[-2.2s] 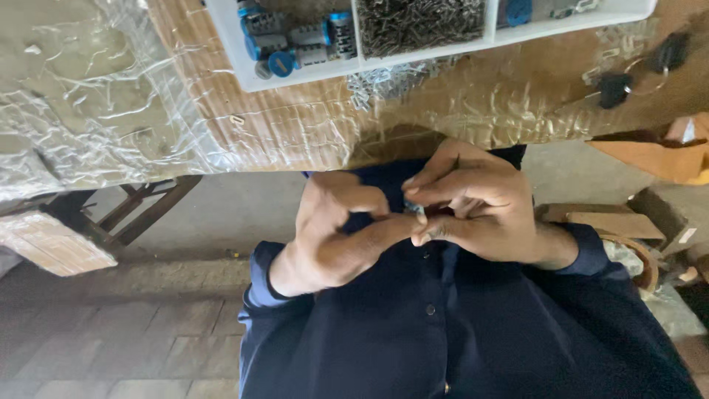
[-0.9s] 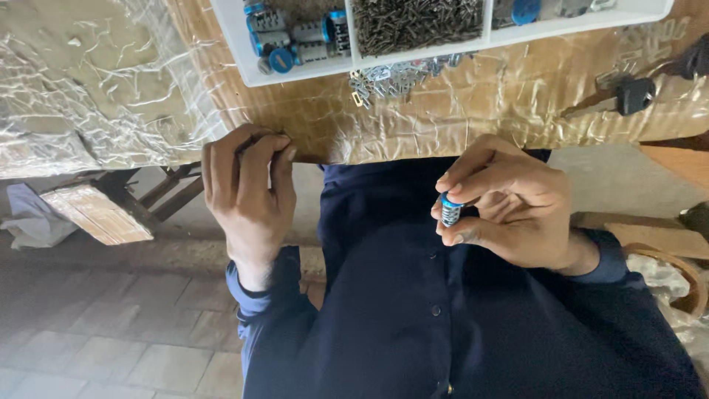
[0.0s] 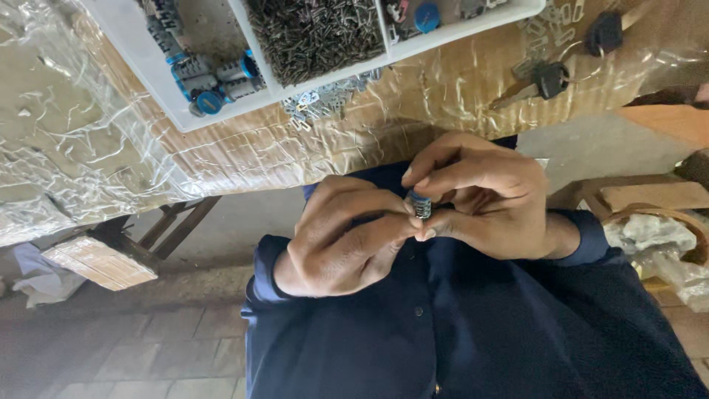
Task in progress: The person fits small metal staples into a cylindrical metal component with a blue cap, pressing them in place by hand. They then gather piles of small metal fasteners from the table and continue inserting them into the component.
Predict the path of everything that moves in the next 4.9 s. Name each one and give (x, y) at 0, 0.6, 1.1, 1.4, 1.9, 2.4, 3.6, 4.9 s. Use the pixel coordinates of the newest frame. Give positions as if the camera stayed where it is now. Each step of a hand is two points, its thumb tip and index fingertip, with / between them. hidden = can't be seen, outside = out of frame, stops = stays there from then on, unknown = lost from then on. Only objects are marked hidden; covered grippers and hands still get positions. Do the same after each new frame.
blue-capped lock cylinder: (421, 206) (432, 232) (515, 191) (455, 191) (432, 200) (638, 146) (417, 219) (405, 227)
black-headed keys on a ring: (576, 60) (576, 60) (576, 60) (576, 60) (576, 60) (589, 50) (403, 241) (365, 235)
single small metal wafer: hidden hidden (442, 149) (384, 192) hidden hidden hidden hidden
left hand: (414, 226)/(408, 222) (430, 240)/(432, 205) (434, 168)/(446, 146) (390, 189)/(388, 189) (427, 224)/(424, 214) (528, 101)/(549, 62) (402, 265)/(403, 267) (377, 256)/(357, 257)
right hand: (427, 220)/(421, 183) (444, 238)/(435, 208) (503, 214)/(518, 173) (454, 218)/(462, 166) (437, 217)/(430, 184) (626, 150)/(639, 123) (420, 231)/(437, 207) (412, 222)/(432, 203)

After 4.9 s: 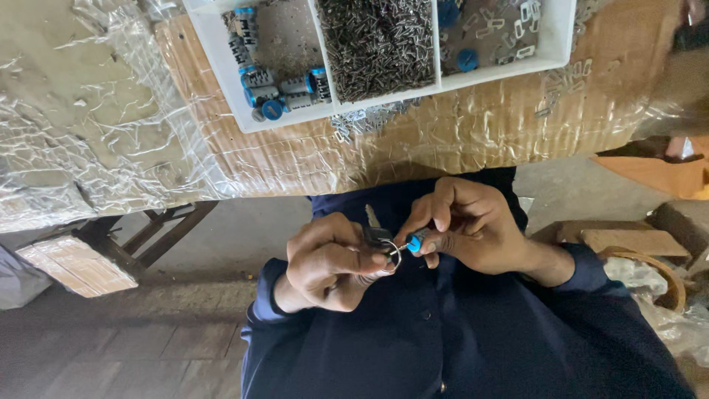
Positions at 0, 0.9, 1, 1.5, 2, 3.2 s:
blue-capped lock cylinder: (418, 243) (410, 243) (411, 241) (411, 243) (409, 247) (421, 220)
black-headed keys on a ring: (383, 246) (388, 233) (386, 232) (395, 235) (385, 235) hidden
left hand: (393, 267)/(376, 265) (388, 261)/(376, 253) (386, 259)/(373, 254) (395, 258)/(388, 258) (388, 264)/(383, 264) (454, 289)/(436, 235)
right hand: (424, 239)/(444, 223) (416, 243)/(432, 219) (417, 240)/(436, 216) (418, 241)/(431, 216) (416, 243)/(434, 218) (418, 234)/(435, 209)

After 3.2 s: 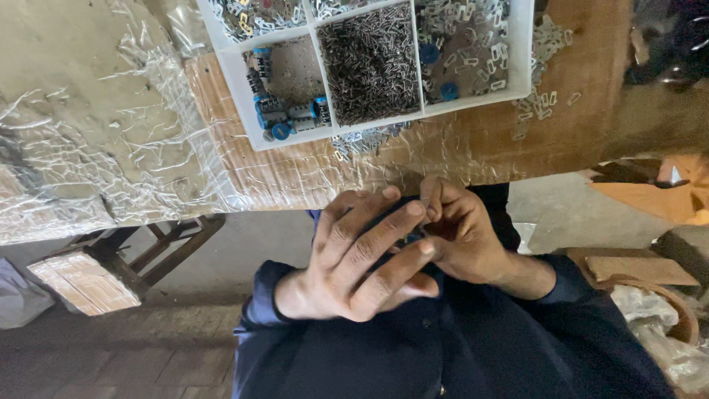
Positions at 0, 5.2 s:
left hand: (440, 294)/(424, 244) (147, 118)/(193, 128)

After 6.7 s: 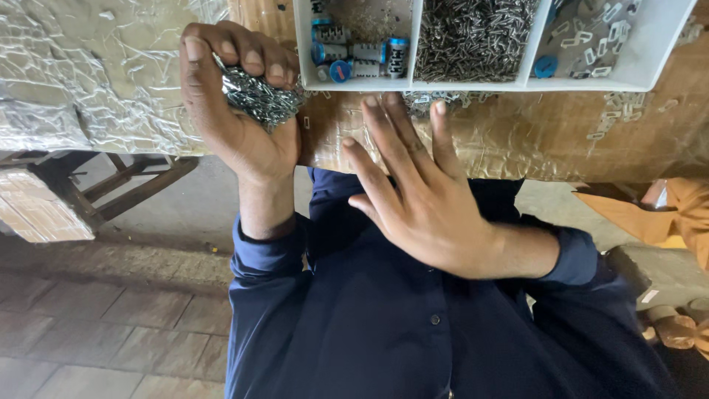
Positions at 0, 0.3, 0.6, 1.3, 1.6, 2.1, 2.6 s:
handful of small metal wafers: (261, 98) (264, 97) (266, 97) (276, 98) (285, 111) (293, 117) (294, 115)
left hand: (188, 55)/(235, 74) (192, 57)/(239, 69) (196, 52)/(241, 67) (207, 49)/(247, 65) (210, 66)/(248, 82) (204, 98)/(245, 105) (187, 101)/(225, 113)
right hand: (354, 208)/(349, 141) (379, 196)/(385, 132) (359, 203)/(362, 143) (329, 185)/(329, 124) (338, 188)/(338, 130) (345, 215)/(340, 165) (348, 211)/(347, 157)

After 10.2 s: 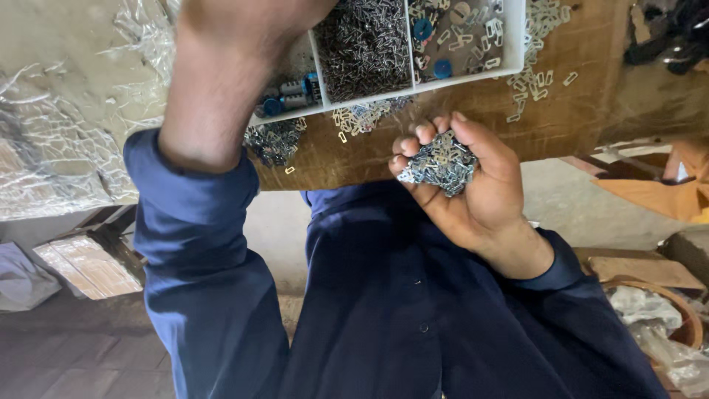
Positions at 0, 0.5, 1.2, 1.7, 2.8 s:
second handful of small metal wafers: (441, 164) (475, 147) (442, 149) (440, 144) (423, 139)
right hand: (460, 117)/(448, 131) (516, 100)/(502, 135) (507, 125)/(474, 135) (506, 138)/(479, 138) (461, 159)/(463, 128)

